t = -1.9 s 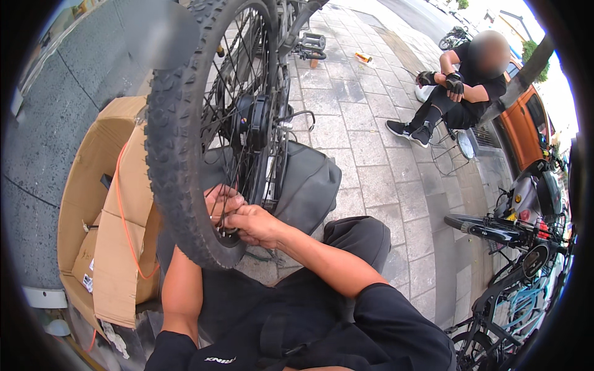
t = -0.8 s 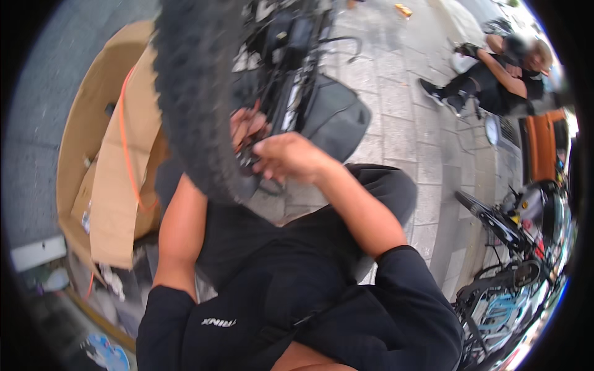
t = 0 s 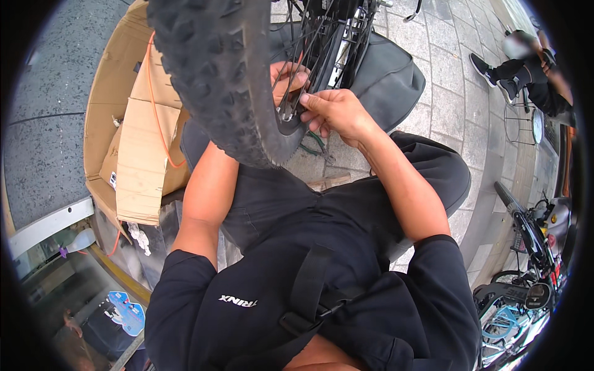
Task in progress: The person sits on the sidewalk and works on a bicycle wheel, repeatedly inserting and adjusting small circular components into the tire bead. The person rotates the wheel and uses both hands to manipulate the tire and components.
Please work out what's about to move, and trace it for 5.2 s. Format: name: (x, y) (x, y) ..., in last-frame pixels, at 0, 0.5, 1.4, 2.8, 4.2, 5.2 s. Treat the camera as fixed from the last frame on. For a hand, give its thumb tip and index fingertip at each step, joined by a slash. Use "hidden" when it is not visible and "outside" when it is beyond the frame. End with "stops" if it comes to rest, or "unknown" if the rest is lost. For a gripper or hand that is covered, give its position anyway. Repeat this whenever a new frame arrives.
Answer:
left hand: (305, 73)/(308, 77) (300, 82)/(299, 93) (279, 85)/(296, 101) (279, 88)/(303, 96) (287, 96)/(295, 98) (287, 97)/(286, 98)
right hand: (304, 97)/(304, 110) (302, 100)/(302, 109) (300, 107)/(299, 113) (302, 106)/(299, 111) (309, 103)/(303, 110) (369, 169)/(369, 165)

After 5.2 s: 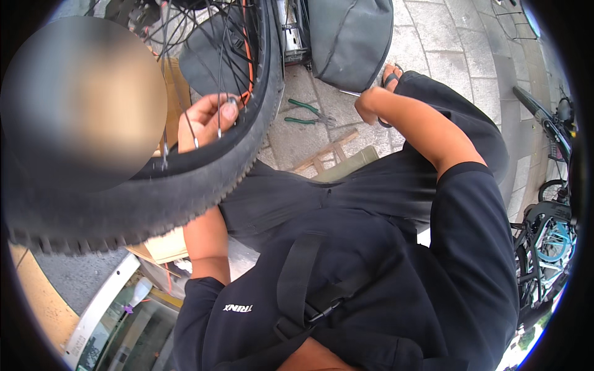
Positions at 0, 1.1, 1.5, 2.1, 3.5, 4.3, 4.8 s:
bicycle wheel with knobby black tire: (172, 88) (172, 88) (172, 88) outside outside outside outside
left hand: (227, 101)/(232, 98) (182, 87)/(191, 84) (144, 124)/(152, 110) (159, 256)/(128, 213) (158, 242)/(117, 211) (163, 247)/(121, 194) (173, 245)/(126, 179)
right hand: (372, 118)/(371, 113) (353, 121)/(352, 118) (374, 82)/(368, 79) unknown

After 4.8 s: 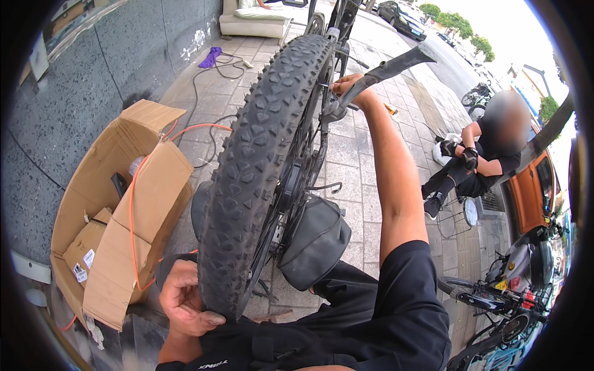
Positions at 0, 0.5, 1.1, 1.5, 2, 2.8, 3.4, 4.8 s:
left hand: (226, 325)/(194, 274) (225, 328)/(209, 292) (217, 330)/(202, 287) (223, 328)/(211, 298) (225, 334)/(211, 287) (228, 328)/(217, 291) (218, 324)/(210, 286) (221, 317)/(217, 299)

